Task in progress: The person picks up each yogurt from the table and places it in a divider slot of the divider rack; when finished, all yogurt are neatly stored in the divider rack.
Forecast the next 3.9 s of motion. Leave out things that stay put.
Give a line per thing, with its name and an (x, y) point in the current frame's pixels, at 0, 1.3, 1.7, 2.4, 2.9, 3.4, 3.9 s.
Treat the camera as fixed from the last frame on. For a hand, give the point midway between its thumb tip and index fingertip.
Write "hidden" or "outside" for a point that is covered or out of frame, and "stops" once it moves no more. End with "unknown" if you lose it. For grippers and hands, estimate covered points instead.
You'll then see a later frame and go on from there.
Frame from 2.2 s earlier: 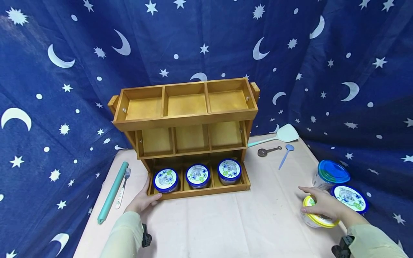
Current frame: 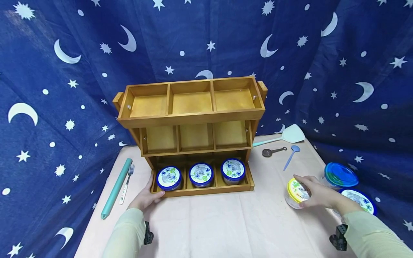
yogurt cup with yellow lid: (297, 193) (274, 156) (267, 147) (246, 140) (239, 137) stops
right hand: (301, 193) (280, 159) (274, 150) (253, 144) (245, 140) (245, 141) (266, 143)

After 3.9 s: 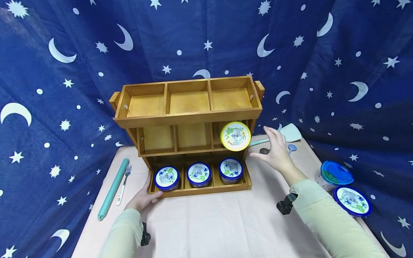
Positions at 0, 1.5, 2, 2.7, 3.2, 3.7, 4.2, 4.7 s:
yogurt cup with triangular blue lid: (334, 176) (334, 176) (334, 176) (334, 176) (334, 176) (326, 174) (322, 173) (319, 173)
right hand: (263, 142) (335, 169) (347, 182) (349, 182) (354, 183) (342, 175) (338, 173) (334, 174)

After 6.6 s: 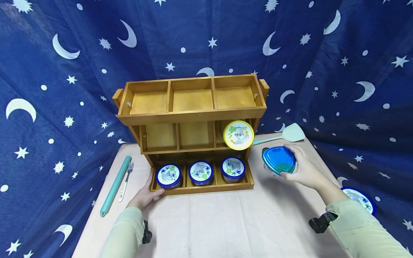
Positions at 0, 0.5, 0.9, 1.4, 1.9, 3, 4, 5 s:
yogurt cup with triangular blue lid: (279, 161) (259, 166) (238, 169) (216, 159) (205, 144) (196, 139) (186, 146) (187, 144)
right hand: (288, 160) (269, 167) (247, 170) (225, 162) (213, 148) (204, 142) (197, 148) (198, 144)

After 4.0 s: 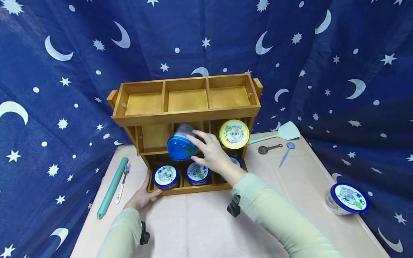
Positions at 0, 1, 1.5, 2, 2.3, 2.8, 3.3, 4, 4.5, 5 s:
yogurt cup with triangular blue lid: (182, 145) (183, 144) (189, 141) (191, 139) stops
right hand: (193, 147) (193, 143) (198, 141) (201, 141) (201, 141) (201, 143) (201, 144) (214, 143) (240, 141) (271, 138)

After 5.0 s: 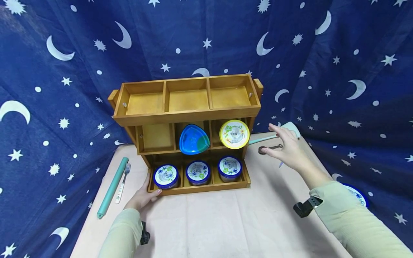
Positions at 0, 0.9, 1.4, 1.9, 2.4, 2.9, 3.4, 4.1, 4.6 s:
yogurt cup with round blue-rimmed lid: (354, 196) (354, 196) (354, 196) (354, 196) (347, 199) (343, 198) (335, 193) (329, 191) (317, 188)
right hand: (272, 138) (311, 148) (325, 165) (338, 180) (341, 184) (336, 185) (324, 180) (331, 184) (322, 182)

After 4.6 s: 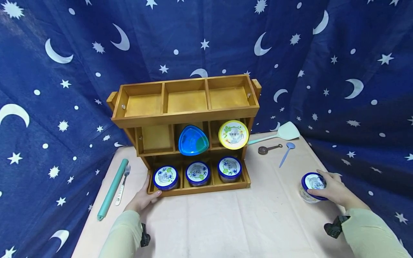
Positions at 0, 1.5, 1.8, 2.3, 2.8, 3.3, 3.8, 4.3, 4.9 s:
yogurt cup with round blue-rimmed lid: (314, 187) (261, 175) (249, 176) (227, 177) (194, 184) (166, 170) (152, 150) (153, 147) (151, 144)
right hand: (321, 182) (265, 176) (252, 176) (230, 181) (196, 188) (166, 173) (153, 154) (153, 150) (152, 146)

